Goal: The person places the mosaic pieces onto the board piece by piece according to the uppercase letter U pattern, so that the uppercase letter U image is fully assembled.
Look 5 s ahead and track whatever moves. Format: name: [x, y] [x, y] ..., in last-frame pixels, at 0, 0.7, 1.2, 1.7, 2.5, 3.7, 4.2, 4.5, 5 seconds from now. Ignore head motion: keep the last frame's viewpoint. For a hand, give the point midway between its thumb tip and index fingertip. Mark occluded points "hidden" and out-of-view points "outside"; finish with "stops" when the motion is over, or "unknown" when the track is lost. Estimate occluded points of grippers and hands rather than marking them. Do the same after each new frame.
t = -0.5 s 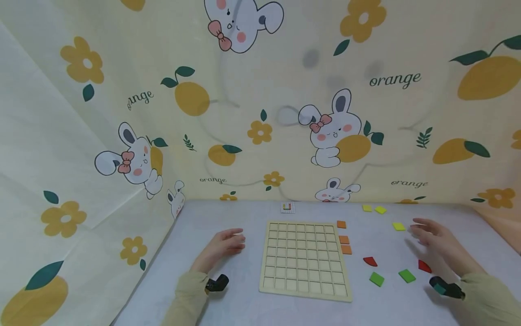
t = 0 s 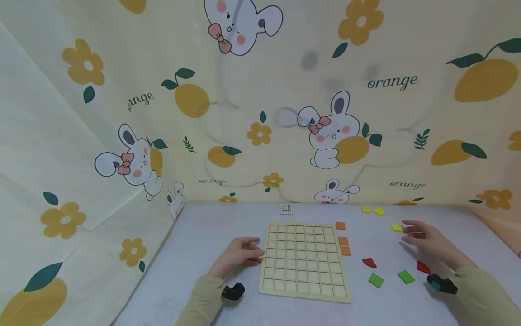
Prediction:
yellow square tile: [396, 227] [396, 227] [396, 229] [397, 229] [342, 218] [287, 231] [282, 233] stops
right hand: [405, 230] [400, 229] [402, 231] [401, 232] [347, 218] [293, 231] [289, 233] stops

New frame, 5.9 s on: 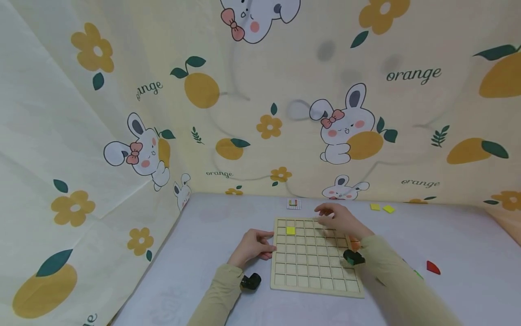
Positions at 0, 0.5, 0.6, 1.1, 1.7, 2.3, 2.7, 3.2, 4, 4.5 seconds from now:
yellow square tile: [389, 209] [389, 209] [389, 209] [389, 209] [388, 210] [389, 221] [390, 223] [391, 225] [355, 220] [318, 221]
right hand: [322, 215] [363, 206] [368, 206] [387, 210] [389, 211] [388, 223] [392, 224] [393, 227] [358, 220] [322, 221]

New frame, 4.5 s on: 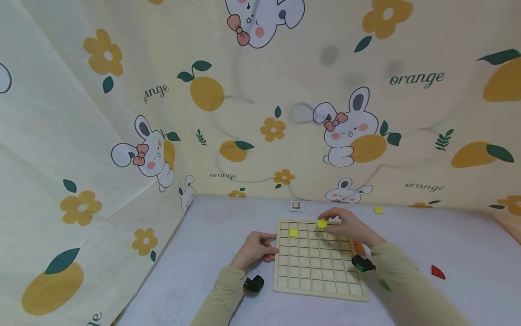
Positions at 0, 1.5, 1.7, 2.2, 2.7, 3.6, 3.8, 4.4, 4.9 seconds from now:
yellow square tile: [322, 224] [293, 241] stops
yellow square tile: [378, 210] [378, 210] [378, 210] [378, 210] [378, 210] [378, 210] [378, 210] [378, 217] [383, 223]
right hand: [326, 224] [297, 240] [297, 240] [311, 228] [345, 214] [380, 212] [382, 212] [380, 218] [384, 225]

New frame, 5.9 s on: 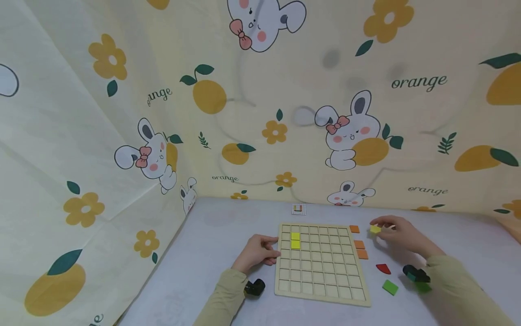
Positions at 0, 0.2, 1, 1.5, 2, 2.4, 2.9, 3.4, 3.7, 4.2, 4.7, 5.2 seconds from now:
yellow square tile: [375, 229] [364, 228] [314, 241] [297, 251] stops
right hand: [377, 229] [366, 227] [317, 241] [300, 251] [298, 253] [298, 252] [307, 247] [343, 249] [361, 256] [382, 265] [385, 269] [387, 268]

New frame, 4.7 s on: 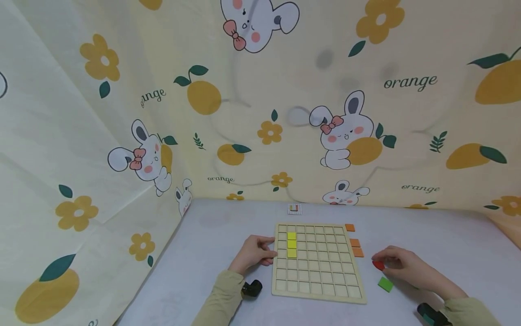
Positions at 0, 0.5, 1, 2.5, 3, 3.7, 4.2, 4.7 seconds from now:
red quarter-circle tile: [379, 264] [380, 264] [367, 255] [293, 261] stops
right hand: [380, 266] [382, 266] [367, 255] [296, 263] stops

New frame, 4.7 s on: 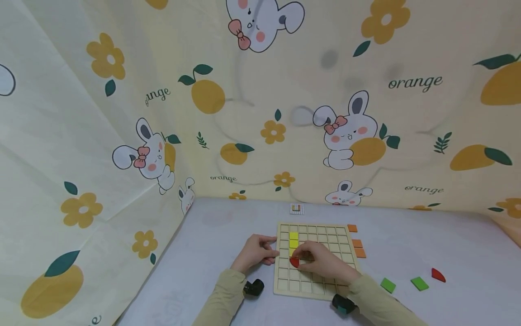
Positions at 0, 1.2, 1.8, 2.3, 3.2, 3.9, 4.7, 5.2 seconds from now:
green square tile: [388, 285] [388, 285] [388, 285] [388, 286] [386, 280] [350, 259] [309, 264] [306, 263]
right hand: [299, 261] [377, 276] [389, 284] [390, 284] [388, 280] [351, 258] [311, 262] [307, 263]

